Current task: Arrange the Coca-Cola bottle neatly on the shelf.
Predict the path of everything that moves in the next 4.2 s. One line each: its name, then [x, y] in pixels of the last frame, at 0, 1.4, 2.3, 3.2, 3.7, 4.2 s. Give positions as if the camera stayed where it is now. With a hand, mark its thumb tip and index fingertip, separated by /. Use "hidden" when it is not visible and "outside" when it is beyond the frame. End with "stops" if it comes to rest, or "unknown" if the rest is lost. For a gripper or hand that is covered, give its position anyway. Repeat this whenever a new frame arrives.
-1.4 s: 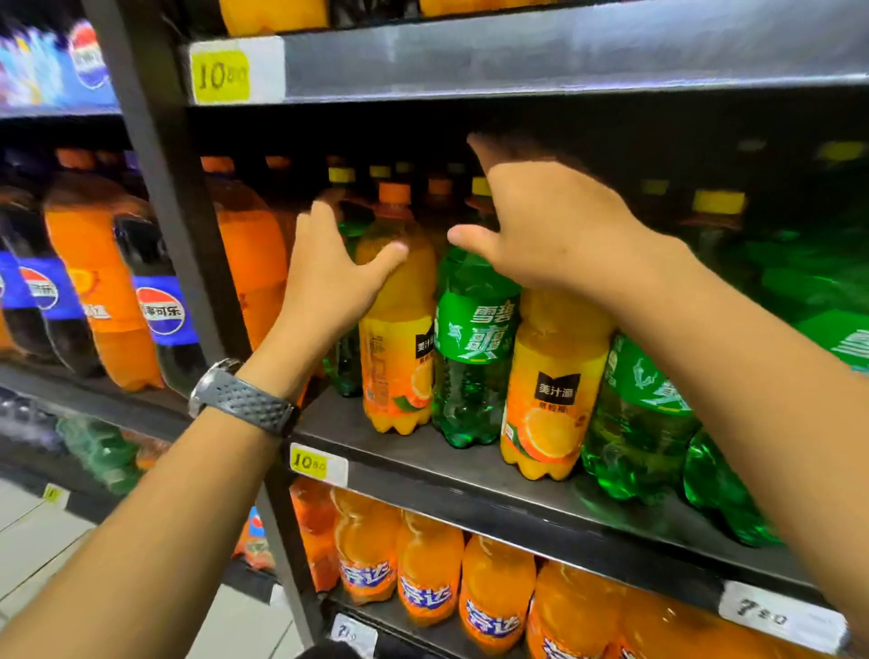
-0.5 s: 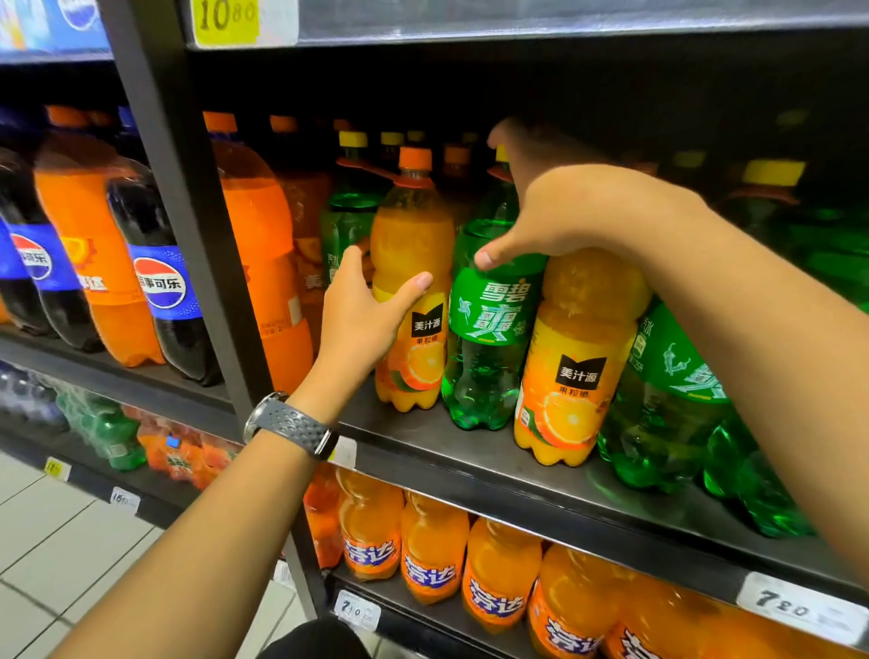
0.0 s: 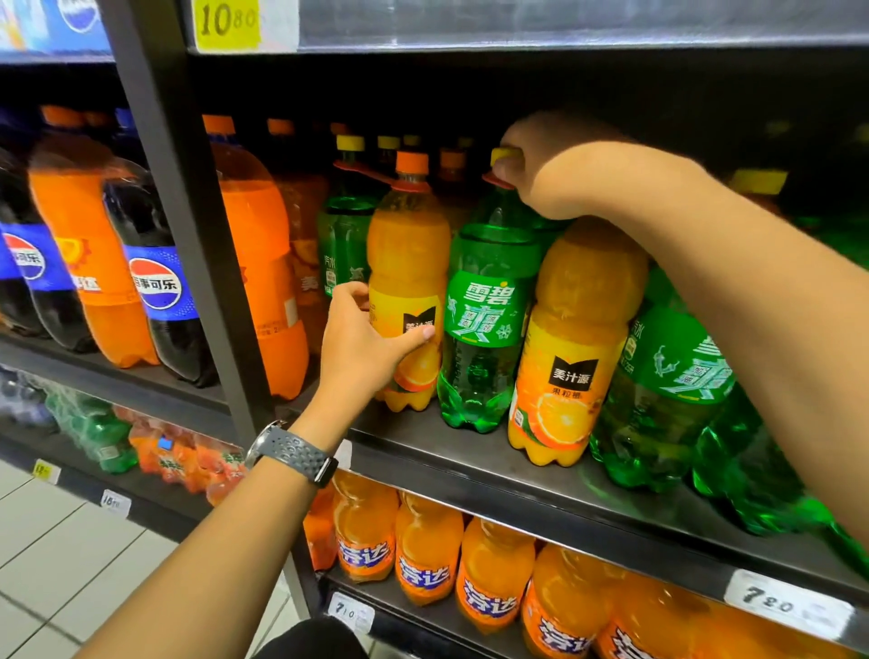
Minute Maid orange juice bottle: [407, 288] [408, 290] [414, 356] stops
green Sprite bottle: [486, 310] [484, 307] [460, 314] stops
left hand: [433, 326]/[373, 289] [434, 339]/[367, 280] [638, 402]/[639, 392] [580, 595]/[568, 548] [638, 594]/[579, 608] [630, 592]/[569, 605]
right hand: [493, 162]/[509, 150] [495, 148]/[511, 149] [719, 390]/[711, 403] outside/[684, 588] [678, 572]/[684, 562] [684, 575]/[687, 560]

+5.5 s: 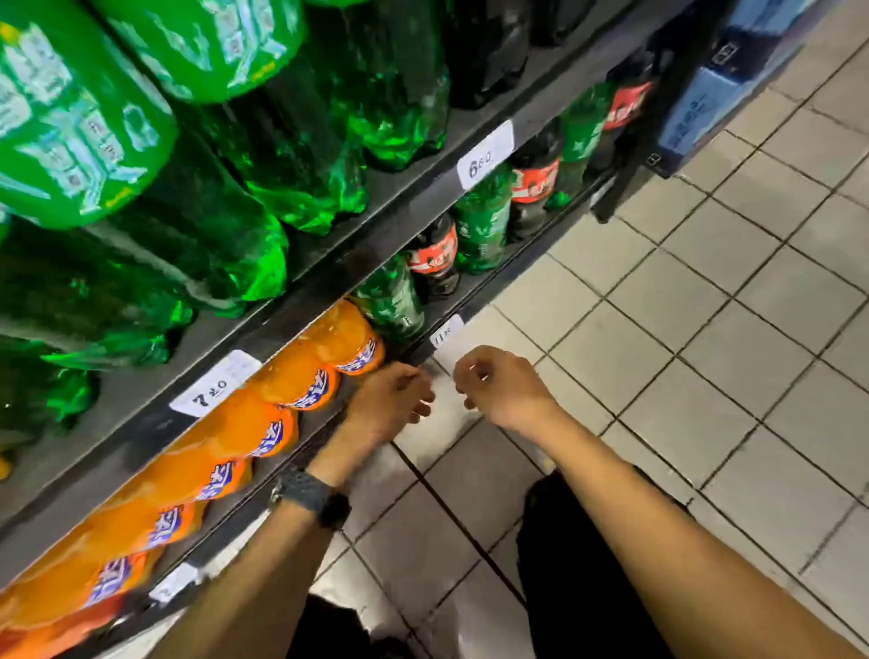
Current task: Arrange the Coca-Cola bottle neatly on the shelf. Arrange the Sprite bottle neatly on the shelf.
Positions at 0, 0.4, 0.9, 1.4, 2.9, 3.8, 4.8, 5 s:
left hand: [425, 381]/[431, 385] [487, 414]/[490, 414] unknown
right hand: [459, 370]/[455, 382] [624, 378]/[611, 391] unknown

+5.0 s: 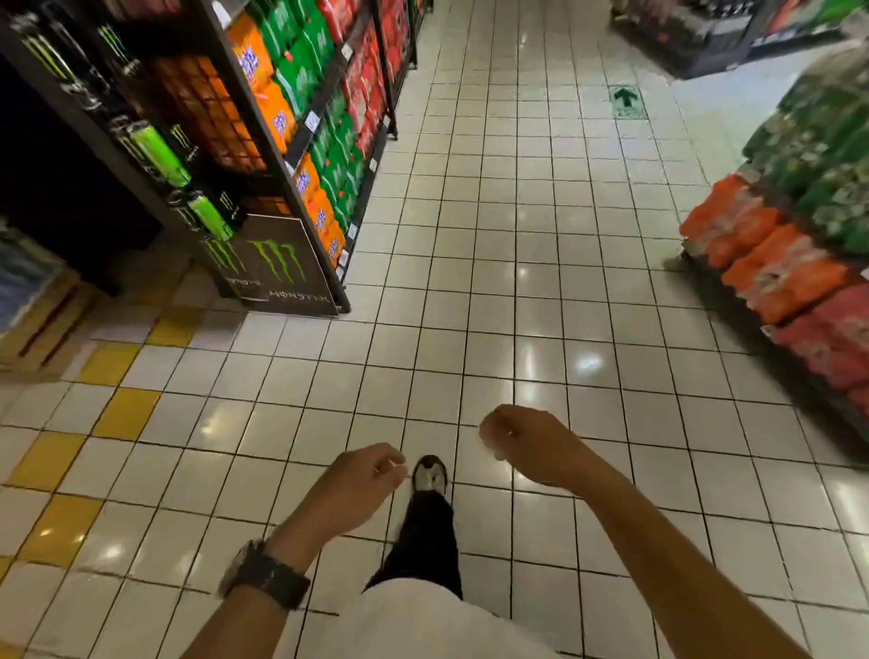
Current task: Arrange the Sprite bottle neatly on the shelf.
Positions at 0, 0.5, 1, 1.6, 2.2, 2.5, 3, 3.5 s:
left hand: [405, 467]/[408, 464] [419, 225]/[427, 224] [460, 112]/[464, 116] [422, 24]/[425, 26] outside outside outside outside
right hand: [484, 429]/[482, 436] [491, 238]/[486, 240] [503, 122]/[499, 127] outside outside outside outside outside

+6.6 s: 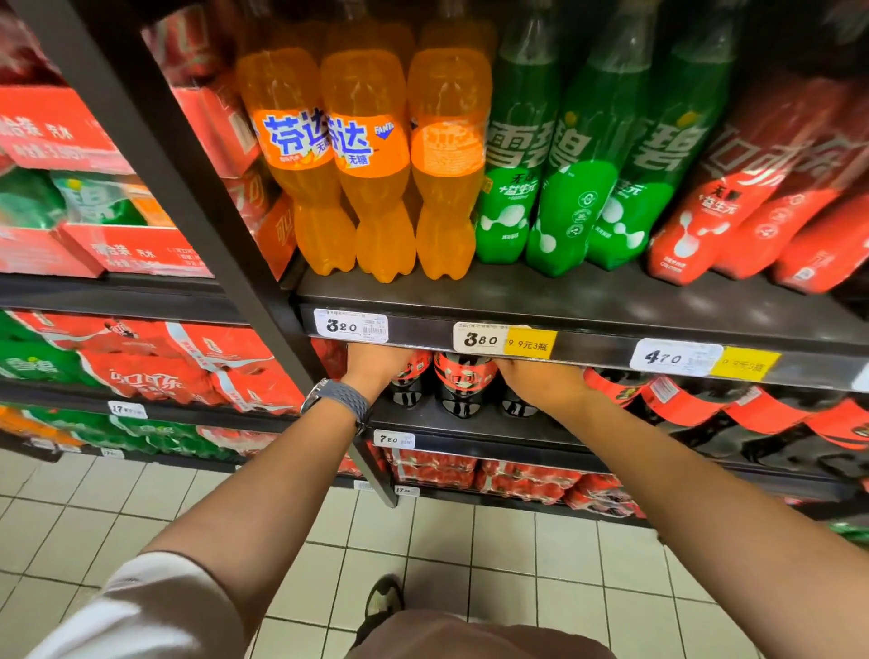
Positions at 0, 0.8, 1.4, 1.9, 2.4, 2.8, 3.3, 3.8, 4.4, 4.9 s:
large Coca-Cola bottle: [608, 391] [595, 397] [595, 399] [595, 399] [595, 399] [595, 399] [590, 385] [609, 391] [634, 423] [628, 420]
large Coca-Cola bottle: [672, 412] [672, 412] [654, 419] [655, 421] [664, 418] [682, 412] [693, 413] [706, 416] [694, 408] [694, 408]
large Coca-Cola bottle: [754, 421] [754, 421] [754, 421] [754, 421] [754, 421] [754, 421] [753, 414] [758, 417] [779, 422] [779, 422]
large Coca-Cola bottle: [828, 432] [828, 432] [828, 432] [828, 432] [828, 432] [828, 432] [828, 444] [833, 442] [852, 439] [866, 448]
left hand: [409, 336]/[407, 340] [568, 344]/[555, 334] [547, 335]/[560, 357] [511, 345]/[542, 341] [538, 340]/[522, 347] [587, 372]/[570, 357] [744, 387]/[710, 369] [776, 378]/[734, 360] [769, 378]/[721, 353] [730, 384]/[707, 372]
right hand: [489, 349]/[492, 357] [629, 365]/[624, 361] [650, 351]/[642, 354] [641, 346]/[644, 354] [664, 334]/[628, 331] [711, 413]/[702, 385] [834, 387]/[820, 370] [821, 383]/[799, 364] [823, 375]/[805, 366] [821, 365]/[817, 363]

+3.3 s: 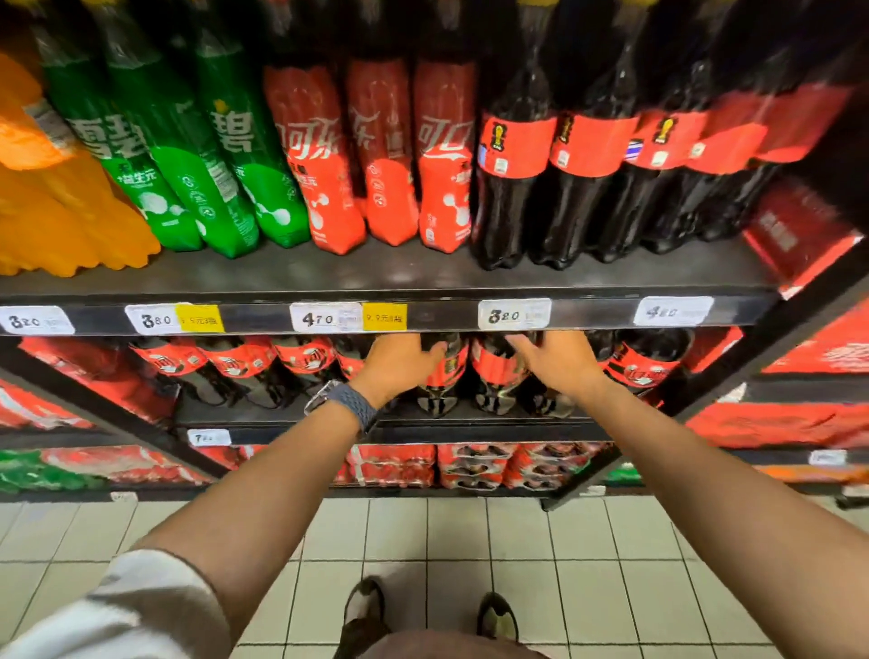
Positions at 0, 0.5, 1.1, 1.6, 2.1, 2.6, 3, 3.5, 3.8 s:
large Coca-Cola bottle: [357, 360] [360, 363] [381, 389] [377, 386] [383, 370] stops
large Coca-Cola bottle: [498, 370] [500, 371] [501, 372] [501, 372] [525, 366] [523, 363] [530, 374] [546, 358] [695, 362]
large Coca-Cola bottle: [554, 387] [563, 386] [563, 379] [560, 384] [591, 369] [604, 373] [596, 372] [607, 370] [684, 365]
large Coca-Cola bottle: [641, 367] [641, 367] [641, 367] [641, 367] [633, 372] [643, 375] [643, 375] [657, 369] [750, 363]
left hand: [442, 342]/[428, 330] [467, 331]/[444, 320] [459, 331]/[440, 315] [441, 342]/[435, 334] [533, 366]/[520, 323] [621, 339]/[594, 313] [596, 339]/[569, 326] [606, 354]/[577, 326] [699, 319]/[683, 305]
right hand: [510, 333]/[513, 321] [516, 332]/[513, 319] [513, 324]/[515, 320] [510, 316]/[517, 315] [662, 356]/[668, 306] [675, 324]/[664, 307] [667, 311]/[658, 297] [669, 331]/[664, 317] [724, 297]/[714, 291]

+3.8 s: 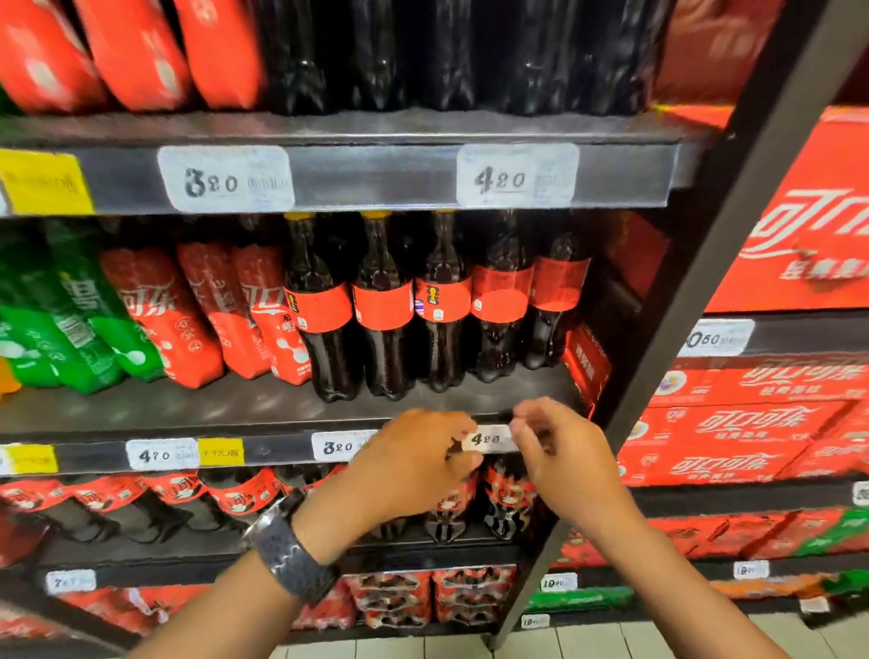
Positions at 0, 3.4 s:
left hand: [479, 451]/[478, 434] [383, 230]/[401, 195]
right hand: [516, 425]/[509, 420] [468, 224]/[486, 212]

